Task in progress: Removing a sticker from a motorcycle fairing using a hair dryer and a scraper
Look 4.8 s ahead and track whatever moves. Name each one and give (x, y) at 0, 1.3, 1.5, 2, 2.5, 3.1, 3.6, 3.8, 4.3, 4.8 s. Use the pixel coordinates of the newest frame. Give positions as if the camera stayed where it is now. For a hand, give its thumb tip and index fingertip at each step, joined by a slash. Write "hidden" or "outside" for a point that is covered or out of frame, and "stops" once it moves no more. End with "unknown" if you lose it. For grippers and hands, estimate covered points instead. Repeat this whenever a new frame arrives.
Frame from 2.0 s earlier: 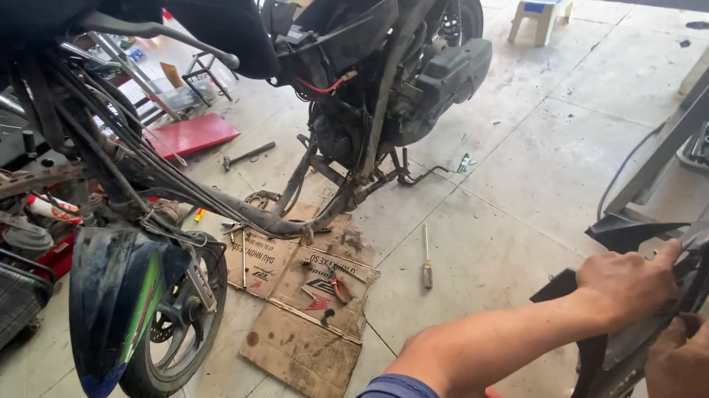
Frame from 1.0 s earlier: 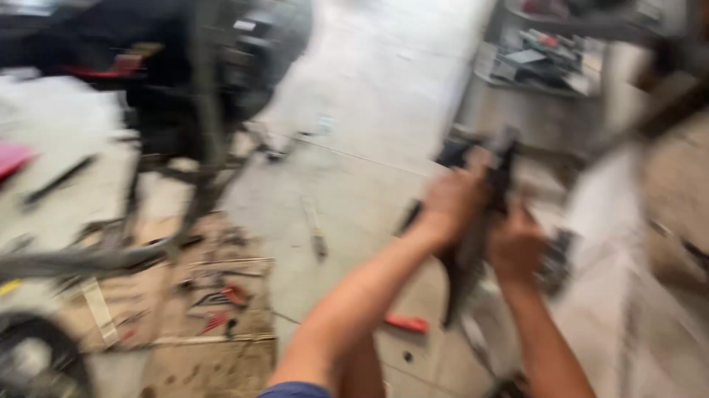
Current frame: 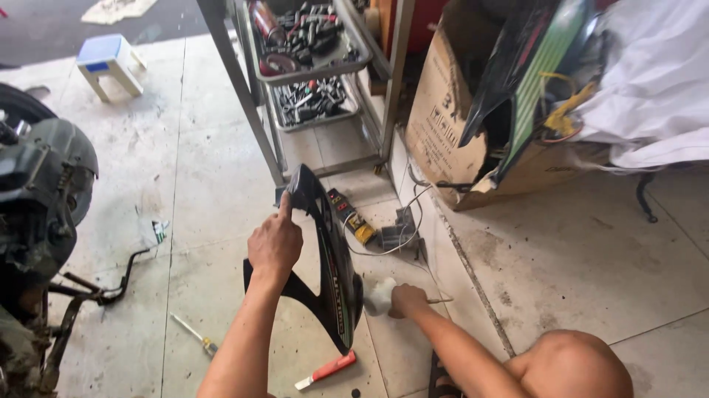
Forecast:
black motorcycle fairing panel: (332, 260) (351, 277) (350, 272) (347, 263) (356, 276) stops
white hair dryer: (381, 296) (389, 272) (383, 270) (379, 278) (388, 277) stops
left hand: (289, 227)/(285, 195) (317, 232)/(313, 201) (322, 230)/(317, 200) (319, 223)/(316, 208) (324, 221)/(321, 207) (327, 221)/(324, 207) stops
right hand: (393, 311)/(401, 301) (405, 287)/(406, 281) (399, 285)/(406, 275) (401, 280)/(406, 277) (407, 284)/(407, 277) (414, 281)/(414, 279) (412, 283)/(417, 275) stops

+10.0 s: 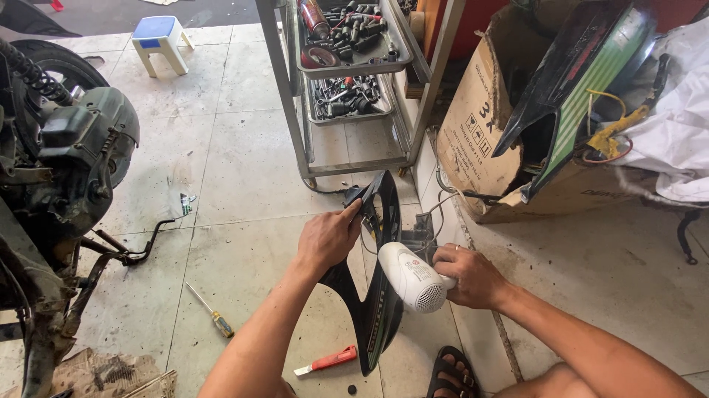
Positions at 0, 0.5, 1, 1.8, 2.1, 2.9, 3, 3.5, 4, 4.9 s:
white hair dryer: (413, 277) (415, 279) (411, 288) (415, 273) (416, 278) (414, 287) (414, 285) (416, 278) (415, 285) (413, 294)

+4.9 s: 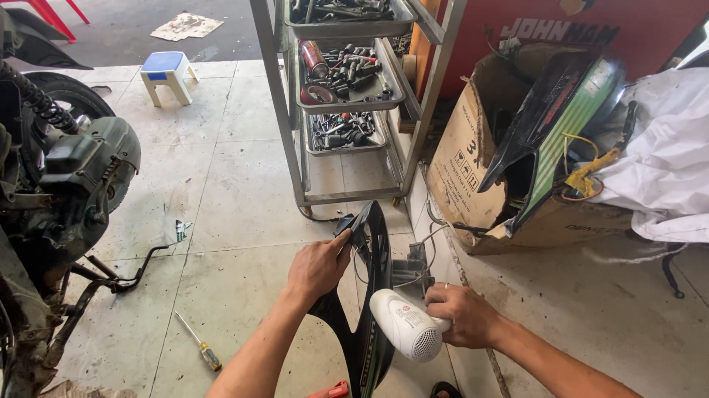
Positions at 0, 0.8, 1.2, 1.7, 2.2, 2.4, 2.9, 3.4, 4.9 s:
white hair dryer: (407, 325) (410, 312) (406, 329) (410, 307) (409, 317) (407, 332) (404, 337) (407, 306) (402, 323)

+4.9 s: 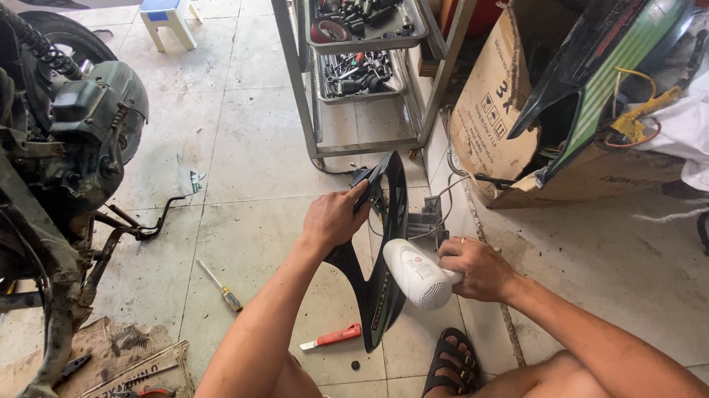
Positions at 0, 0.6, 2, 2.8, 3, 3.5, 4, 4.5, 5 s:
black motorcycle fairing panel: (385, 256) (383, 248) (381, 239) stops
white hair dryer: (418, 274) (436, 261) (403, 279) stops
left hand: (368, 207)/(366, 184) (351, 208)/(342, 190) (361, 203)/(355, 188) (364, 208)/(357, 193) stops
right hand: (443, 283)/(445, 271) (450, 281)/(458, 272) (382, 219)/(382, 213) (390, 224)/(390, 222) (394, 225)/(394, 222) (386, 226)/(387, 215) (388, 224)/(390, 220) (393, 226)/(393, 220) (387, 226)/(385, 218)

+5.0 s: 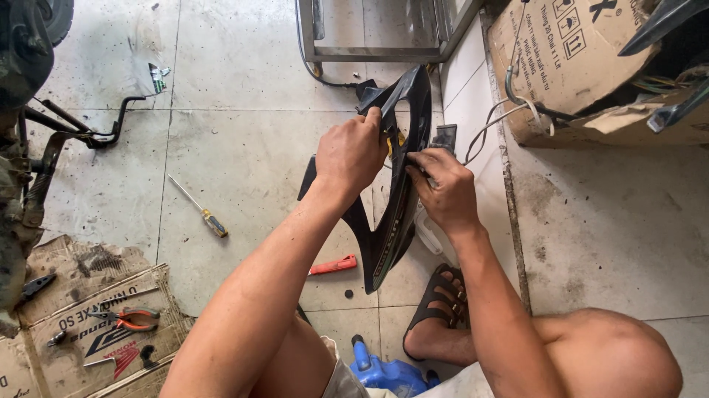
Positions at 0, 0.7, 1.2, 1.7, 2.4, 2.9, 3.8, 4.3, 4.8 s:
black motorcycle fairing panel: (402, 179) (400, 183) (394, 193) (398, 209) (401, 191) (397, 180) (402, 177) (405, 177) (407, 180)
left hand: (377, 138)/(370, 124) (378, 140)/(370, 125) (368, 143)/(356, 134) (373, 144)/(364, 135) (377, 142)/(367, 130) stops
right hand: (408, 168)/(408, 158) (407, 168)/(416, 135) (401, 173)/(398, 137) (405, 177)/(399, 143) (414, 167)/(431, 120) (420, 164)/(437, 112) (409, 162)/(407, 156) stops

